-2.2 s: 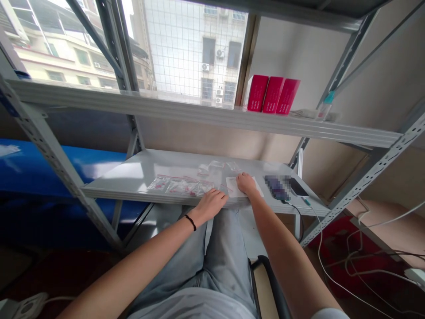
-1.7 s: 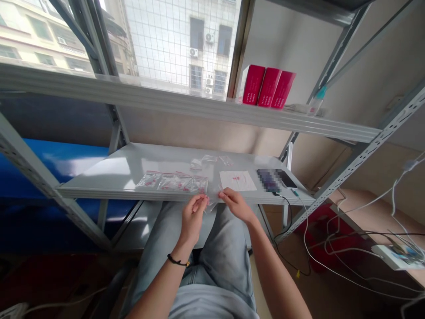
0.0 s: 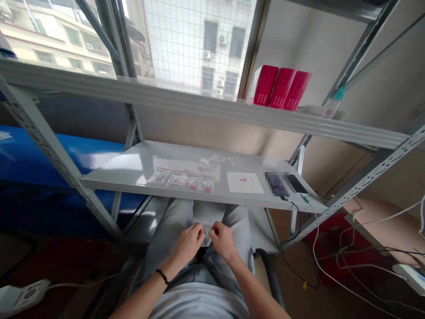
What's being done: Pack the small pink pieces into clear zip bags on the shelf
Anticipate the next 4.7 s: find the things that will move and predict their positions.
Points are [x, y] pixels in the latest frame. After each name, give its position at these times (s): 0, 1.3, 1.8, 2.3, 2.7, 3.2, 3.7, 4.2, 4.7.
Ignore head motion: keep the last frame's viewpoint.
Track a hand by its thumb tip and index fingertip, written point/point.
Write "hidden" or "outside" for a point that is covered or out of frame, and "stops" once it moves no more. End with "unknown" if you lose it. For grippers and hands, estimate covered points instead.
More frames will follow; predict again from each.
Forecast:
clear zip bag: [207, 236] hidden [203, 209] [204, 160] stops
clear zip bag: [207, 184] [207, 184] [207, 184] [207, 184] [207, 184] [206, 182] [210, 180] [203, 214] [207, 229]

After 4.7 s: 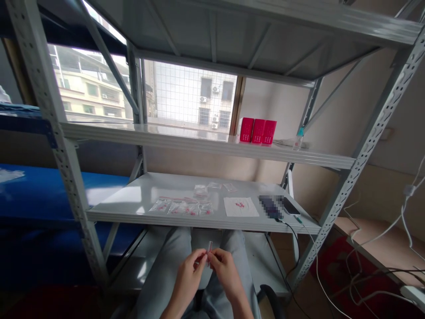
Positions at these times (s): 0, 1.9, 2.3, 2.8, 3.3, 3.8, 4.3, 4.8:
clear zip bag: [208, 253] [206, 232] [199, 237] [201, 234] [193, 184] hidden hidden hidden
clear zip bag: [206, 209] [206, 209] [206, 209] [206, 209] [206, 209] [214, 201] [213, 206] [195, 229]
left hand: [207, 254]/[209, 253] [205, 241]/[210, 246] [206, 232]/[198, 226] [206, 226]/[203, 228] [196, 177]/[191, 177] [217, 224]/[215, 215] [203, 213]/[202, 212] [195, 235]/[194, 232]
right hand: [206, 252]/[207, 263] [209, 242]/[206, 241] [215, 239]/[214, 239] [215, 244]/[211, 247] [237, 191]/[236, 197] [232, 199]/[232, 200] [223, 207]/[219, 204] [208, 236]/[208, 245]

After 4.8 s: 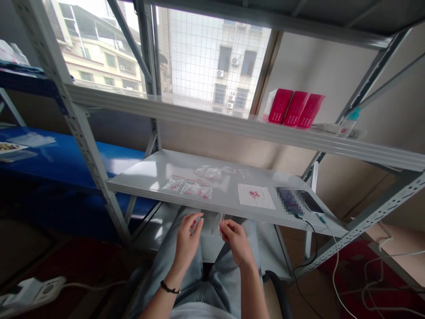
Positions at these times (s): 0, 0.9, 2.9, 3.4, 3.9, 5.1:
clear zip bag: [211, 224] [214, 236] [205, 158] hidden hidden hidden
clear zip bag: [205, 191] [205, 191] [205, 191] [205, 191] [205, 189] [215, 223]
left hand: [207, 220]/[206, 216] [208, 228]/[210, 234] [210, 160]/[205, 160] [204, 173]/[203, 172] [202, 183]/[202, 185] [205, 216]/[205, 213]
right hand: [220, 223]/[220, 231] [219, 232]/[219, 237] [264, 177]/[262, 189] [245, 184]/[247, 186] [251, 178]/[248, 180] [224, 224]/[223, 230]

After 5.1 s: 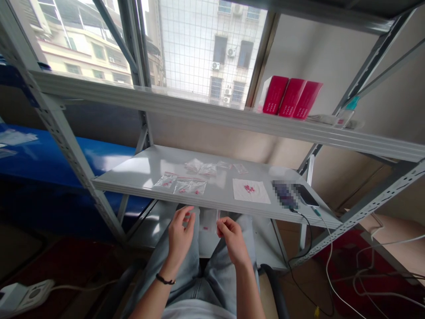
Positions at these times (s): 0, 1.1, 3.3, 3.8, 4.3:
clear zip bag: [209, 221] [210, 234] [192, 160] hidden hidden
clear zip bag: [197, 188] [197, 188] [197, 188] [202, 186] [221, 205]
left hand: [197, 214]/[198, 211] [205, 228]/[207, 236] [202, 160]/[195, 153] [204, 198]/[204, 194] [213, 206]/[211, 200]
right hand: [218, 222]/[217, 228] [215, 232]/[211, 236] [244, 180]/[248, 181] [246, 179]/[245, 182] [229, 211]/[229, 198]

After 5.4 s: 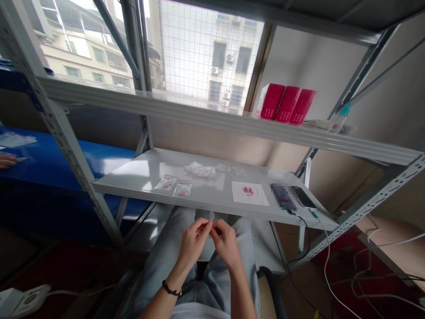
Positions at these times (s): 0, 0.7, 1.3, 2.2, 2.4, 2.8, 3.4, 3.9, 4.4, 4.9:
clear zip bag: [212, 220] [209, 233] [215, 216] [211, 225] [206, 199] [189, 166] hidden hidden hidden hidden
clear zip bag: [182, 190] [182, 190] [182, 190] [182, 190] [182, 190] [182, 190] [185, 189] [207, 211] [208, 223] [217, 223]
left hand: [212, 223]/[212, 227] [204, 228]/[207, 234] [222, 234]/[224, 247] [217, 224]/[216, 218] [209, 194]/[207, 195] [195, 163]/[192, 161] [192, 199]/[193, 195] [202, 201]/[202, 203] [204, 211]/[204, 214] [218, 222]/[219, 223]
right hand: [210, 226]/[209, 235] [215, 232]/[211, 236] [217, 223]/[218, 216] [215, 228]/[213, 229] [237, 224]/[237, 233] [248, 175]/[248, 183] [244, 182]/[242, 185] [218, 205]/[214, 209] [215, 222]/[213, 230] [217, 221]/[217, 227]

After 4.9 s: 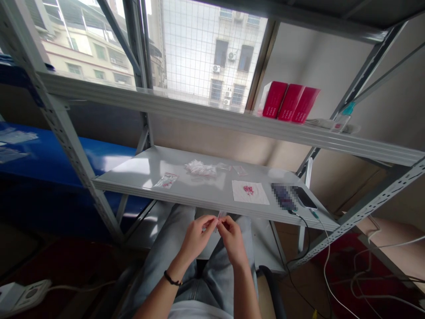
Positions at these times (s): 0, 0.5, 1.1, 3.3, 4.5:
clear zip bag: [216, 222] [215, 231] [211, 234] [198, 157] hidden
clear zip bag: [166, 181] [166, 181] [166, 181] [166, 181] [194, 194]
left hand: [218, 220]/[219, 222] [213, 223]/[213, 233] [206, 229]/[206, 235] [200, 157]/[194, 152] [187, 193]/[189, 197]
right hand: [217, 220]/[217, 225] [216, 224]/[218, 233] [215, 235]/[210, 241] [256, 171]/[256, 181] [223, 196]/[219, 189]

